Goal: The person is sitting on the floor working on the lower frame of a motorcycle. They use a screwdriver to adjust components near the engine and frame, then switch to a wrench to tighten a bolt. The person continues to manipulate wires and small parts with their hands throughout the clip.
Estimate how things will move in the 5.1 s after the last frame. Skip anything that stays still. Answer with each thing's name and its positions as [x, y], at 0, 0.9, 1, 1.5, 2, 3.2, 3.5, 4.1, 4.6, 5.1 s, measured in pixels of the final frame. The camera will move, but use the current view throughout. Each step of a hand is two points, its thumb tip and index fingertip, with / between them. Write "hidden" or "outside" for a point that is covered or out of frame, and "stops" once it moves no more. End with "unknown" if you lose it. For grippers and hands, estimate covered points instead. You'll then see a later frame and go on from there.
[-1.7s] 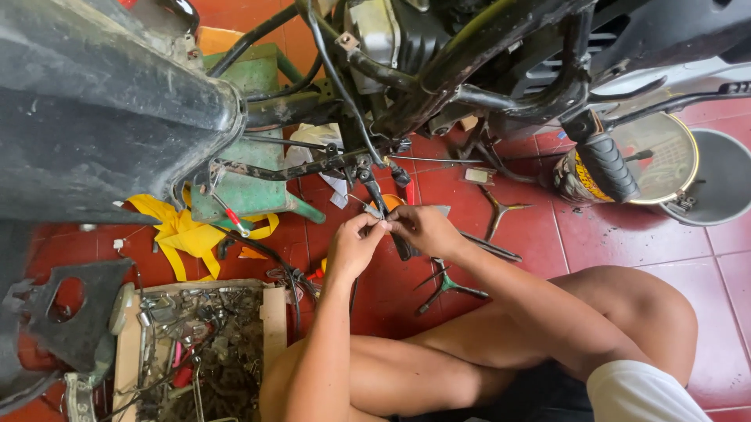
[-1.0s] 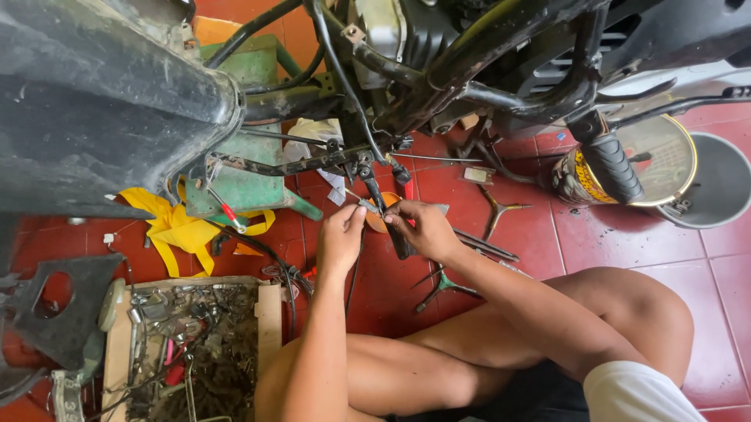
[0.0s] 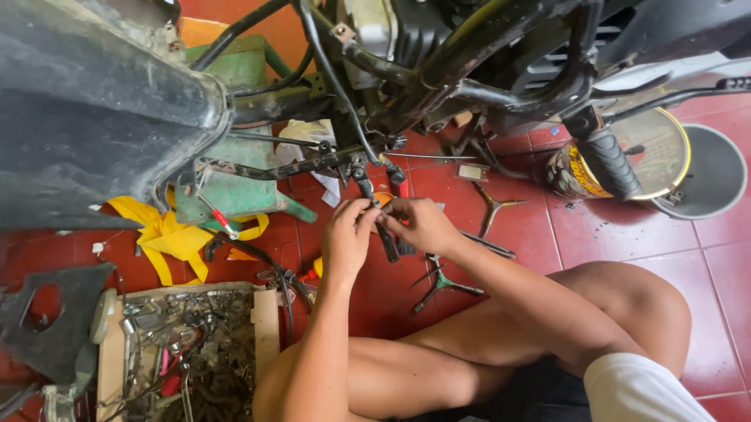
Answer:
black motorcycle side stand: [383, 231] [407, 214] [400, 223] stops
small metal spring: [378, 209] [379, 201] [379, 203] [375, 201] [378, 201] [381, 195] [376, 197] [371, 197] [365, 197] [359, 197]
silver open-end wrench: hidden [444, 263] [444, 263] [444, 263] [446, 265] [441, 278] [444, 260] stops
left hand: [377, 210]/[370, 203] [385, 206]/[381, 200] [385, 208]/[381, 201] [382, 205]/[379, 196] [381, 205]/[384, 199] [380, 200]/[386, 194] [376, 202]/[383, 196] [373, 203]/[382, 204] [374, 199]/[380, 192] [366, 196]/[368, 188]
right hand: [382, 222]/[383, 221] [446, 239]/[439, 217] [452, 224]/[447, 212] [457, 260]/[459, 247] [455, 266]/[456, 262] [427, 290]/[419, 286] [422, 231]/[415, 223] [388, 200]/[392, 189] [372, 189]/[376, 183] [365, 184]/[375, 175]

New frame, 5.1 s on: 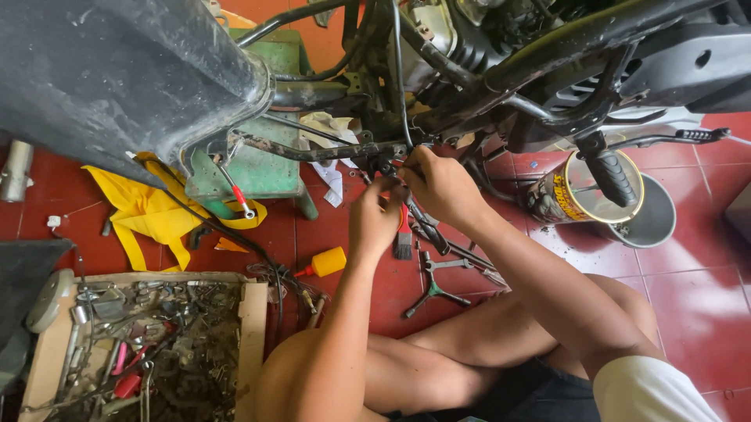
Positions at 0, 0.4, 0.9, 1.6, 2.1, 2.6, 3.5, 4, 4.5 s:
small metal spring: [393, 188] [391, 170] [397, 167] [406, 168] [407, 169] hidden hidden [407, 244] [413, 239]
left hand: [402, 187]/[401, 181] [393, 179]/[383, 158] [398, 178]/[396, 166] [396, 174]/[398, 162] [394, 178]/[396, 165] [393, 179]/[399, 165] [400, 184]/[410, 164] [362, 174]/[361, 172] [398, 283]/[372, 278]
right hand: [402, 176]/[410, 169] [404, 172]/[411, 170] [410, 178]/[398, 168] [417, 180]/[414, 173] [409, 179]/[409, 176] [407, 179]/[408, 174] [409, 186]/[417, 178] [452, 164]/[440, 166] [425, 271]/[422, 270]

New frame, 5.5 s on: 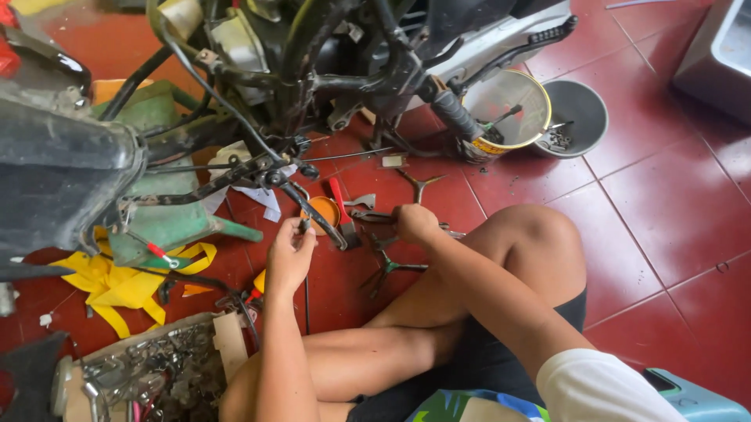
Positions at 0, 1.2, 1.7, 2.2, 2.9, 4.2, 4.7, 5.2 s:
small metal spring: [304, 224] [292, 193] [299, 189] [286, 203] [289, 205] [253, 177] [264, 183] [232, 184]
thin metal screwdriver shaft: hidden hidden hidden hidden [545, 161] [319, 174] [326, 186] [324, 181]
long metal pliers: [390, 218] [386, 237] [376, 239] stops
left hand: [309, 232]/[309, 226] [301, 204]/[284, 202] [304, 200]/[292, 196] [287, 210]/[268, 213] [296, 210]/[283, 202] [290, 184]/[273, 188] [297, 188]/[283, 190] [259, 198]/[248, 187]
right hand: [395, 225]/[394, 221] [359, 249]/[362, 238] [463, 215]/[454, 210] [557, 133]/[545, 128] [550, 168]/[536, 168] [316, 172]/[305, 179] [304, 194]/[313, 195] [307, 188]/[309, 192]

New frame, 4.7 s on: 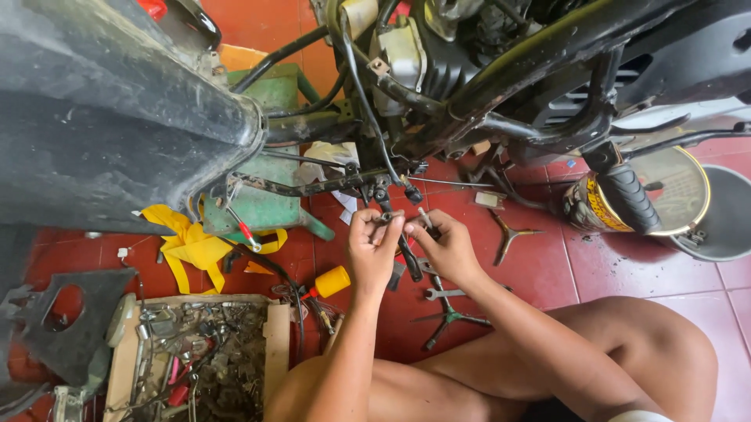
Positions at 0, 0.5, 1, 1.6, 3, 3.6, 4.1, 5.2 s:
black motorcycle side stand: [401, 241] [401, 241] [401, 241] [401, 241] [401, 241] [391, 248] [386, 253] [388, 263]
small metal spring: [385, 218] [350, 212] [383, 220] [392, 224] [378, 226] [381, 218] [378, 216] [374, 221]
thin metal screwdriver shaft: [428, 224] [427, 218] [419, 224] [424, 222] [416, 229] [407, 249] hidden [408, 239]
left hand: [401, 221]/[385, 217] [360, 219]/[352, 205] [393, 228]/[386, 217] [397, 230]/[395, 214] [394, 229]/[383, 228] [392, 224]/[382, 224] [387, 220]/[378, 219] [384, 218]/[379, 219]
right hand: [404, 226]/[411, 229] [408, 220]/[406, 223] [409, 229]/[409, 230] [409, 222]/[408, 211] [403, 232]/[405, 236] [395, 247]/[397, 253] [391, 253]/[395, 270] [413, 255]/[411, 247]

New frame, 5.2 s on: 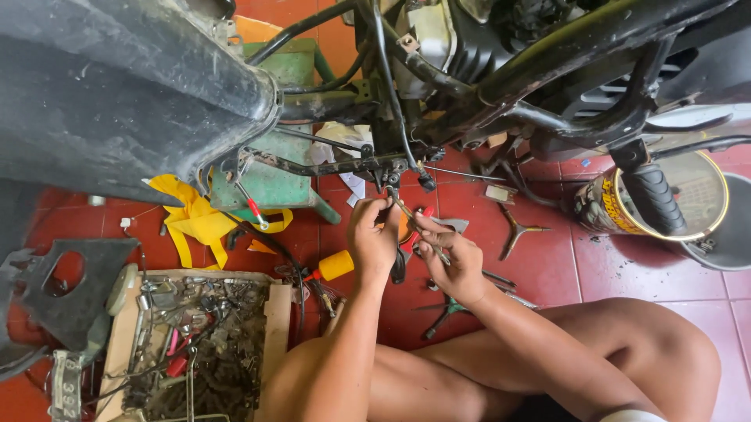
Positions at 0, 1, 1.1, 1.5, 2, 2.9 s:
small metal spring: [385, 207] [389, 204] [383, 200] [383, 197] [380, 196] [386, 192]
thin metal screwdriver shaft: [420, 227] [420, 227] [414, 229] [411, 230] [400, 233] [401, 237]
left hand: [395, 205]/[390, 205] [389, 203]/[398, 202] [383, 199]/[394, 193] [383, 192]/[393, 184] stops
right hand: [423, 244]/[422, 236] [415, 227]/[420, 234] [412, 232]/[417, 240] [402, 228]/[409, 234] [394, 232]/[384, 217] [392, 228]/[387, 217]

